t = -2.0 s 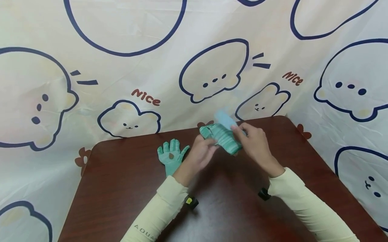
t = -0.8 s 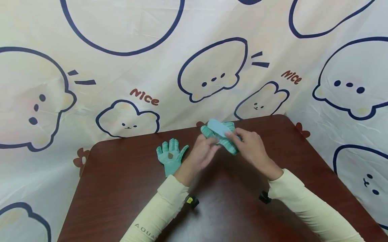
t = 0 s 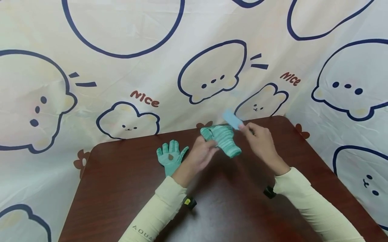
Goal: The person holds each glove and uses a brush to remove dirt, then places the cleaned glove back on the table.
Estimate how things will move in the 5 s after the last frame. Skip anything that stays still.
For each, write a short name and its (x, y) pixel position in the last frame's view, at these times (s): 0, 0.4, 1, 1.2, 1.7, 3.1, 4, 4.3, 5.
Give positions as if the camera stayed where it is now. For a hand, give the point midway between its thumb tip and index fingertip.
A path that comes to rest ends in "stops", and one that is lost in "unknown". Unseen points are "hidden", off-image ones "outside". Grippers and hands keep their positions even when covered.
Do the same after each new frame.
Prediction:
mint green glove: (221, 138) (222, 140) (220, 138) (222, 140) (223, 137) (215, 137) (223, 143) (222, 143) (220, 148)
light blue brush: (236, 124) (226, 131) (235, 125) (226, 133) (235, 125) (230, 126) (238, 128) (238, 129) (235, 132)
left hand: (214, 135) (214, 135) (212, 135) (214, 136) (215, 135) (215, 133) (207, 134) (204, 138) (210, 144)
right hand: (239, 131) (229, 137) (238, 133) (230, 138) (237, 130) (219, 130) (225, 130) (224, 129) (219, 133)

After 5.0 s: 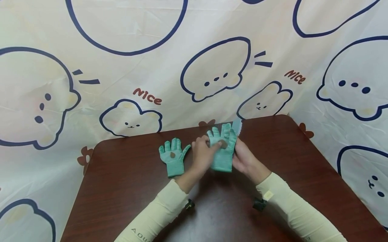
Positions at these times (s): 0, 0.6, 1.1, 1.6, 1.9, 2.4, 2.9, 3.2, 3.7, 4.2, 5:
mint green glove: (222, 147) (219, 141) (217, 140) (221, 144) (220, 144) (222, 138) (221, 141) (215, 137) (219, 141) (217, 135) (216, 138)
light blue brush: (238, 130) (238, 133) (249, 133) (241, 134) (223, 142) (235, 137) (225, 140) (234, 135) (224, 138) (230, 134) (222, 136)
left hand: (213, 143) (210, 134) (207, 131) (208, 129) (207, 127) (208, 126) (208, 127) (201, 126) (207, 125) stops
right hand: (222, 132) (226, 137) (239, 137) (238, 142) (224, 148) (232, 142) (225, 146) (231, 141) (225, 146) (230, 142) (221, 145)

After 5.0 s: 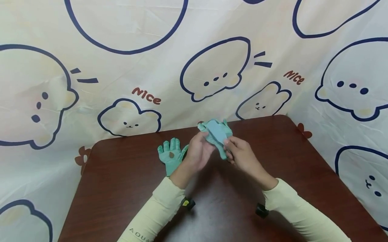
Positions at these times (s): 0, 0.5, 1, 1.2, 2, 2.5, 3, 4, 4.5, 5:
mint green glove: (216, 138) (216, 133) (214, 133) (216, 137) (211, 132) (211, 134) (216, 132) (215, 131) (211, 131) (214, 133)
light blue brush: (221, 136) (230, 132) (232, 132) (225, 134) (236, 127) (222, 131) (230, 128) (228, 129) stops
right hand: (221, 145) (230, 140) (232, 140) (225, 143) (233, 135) (223, 139) (231, 135) (229, 137) stops

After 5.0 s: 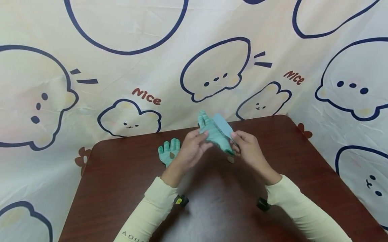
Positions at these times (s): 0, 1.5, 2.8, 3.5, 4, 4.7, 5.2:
mint green glove: (215, 133) (208, 129) (212, 133) (210, 129) (214, 134) (209, 129) (214, 133)
light blue brush: (227, 130) (236, 126) (222, 133) (240, 125) (224, 132) (238, 124) (224, 131)
right hand: (229, 138) (235, 134) (224, 140) (238, 132) (225, 140) (237, 132) (225, 139)

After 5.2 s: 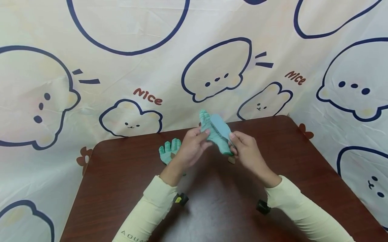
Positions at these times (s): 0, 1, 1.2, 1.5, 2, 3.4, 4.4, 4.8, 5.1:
mint green glove: (215, 133) (216, 134) (217, 134) (215, 134) (217, 135) (216, 143) (211, 146) stops
mint green glove: (170, 153) (170, 153) (170, 153) (170, 153) (170, 153) (170, 153) (176, 159) stops
light blue brush: (225, 131) (224, 135) (227, 132) (238, 128) (224, 137) (233, 136) (217, 144) (210, 143) (206, 145)
left hand: (208, 126) (209, 127) (208, 128) (206, 128) (212, 129) (205, 136) (177, 138) (162, 150) (164, 151)
right hand: (226, 140) (227, 143) (229, 141) (238, 135) (227, 145) (233, 143) (219, 150) (210, 151) (206, 152)

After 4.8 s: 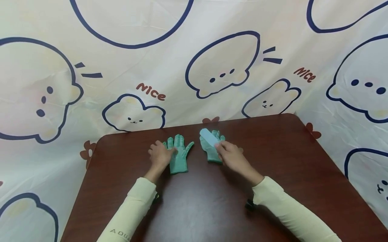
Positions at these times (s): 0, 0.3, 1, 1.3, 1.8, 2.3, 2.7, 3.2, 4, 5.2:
mint green glove: (178, 155) (179, 154) (179, 154) (183, 150) (194, 136) (194, 124) (203, 135) (220, 139) (235, 137) (230, 138)
light blue brush: (213, 141) (209, 143) (207, 146) (209, 145) (219, 136) (231, 130) (227, 132) (223, 135) (249, 132) (251, 131)
left hand: (164, 147) (166, 147) (173, 152) (178, 143) (185, 125) (182, 113) (190, 123) (210, 125) (223, 127) (219, 126)
right hand: (213, 149) (209, 150) (207, 153) (209, 152) (218, 144) (228, 137) (224, 141) (221, 145) (246, 140) (248, 139)

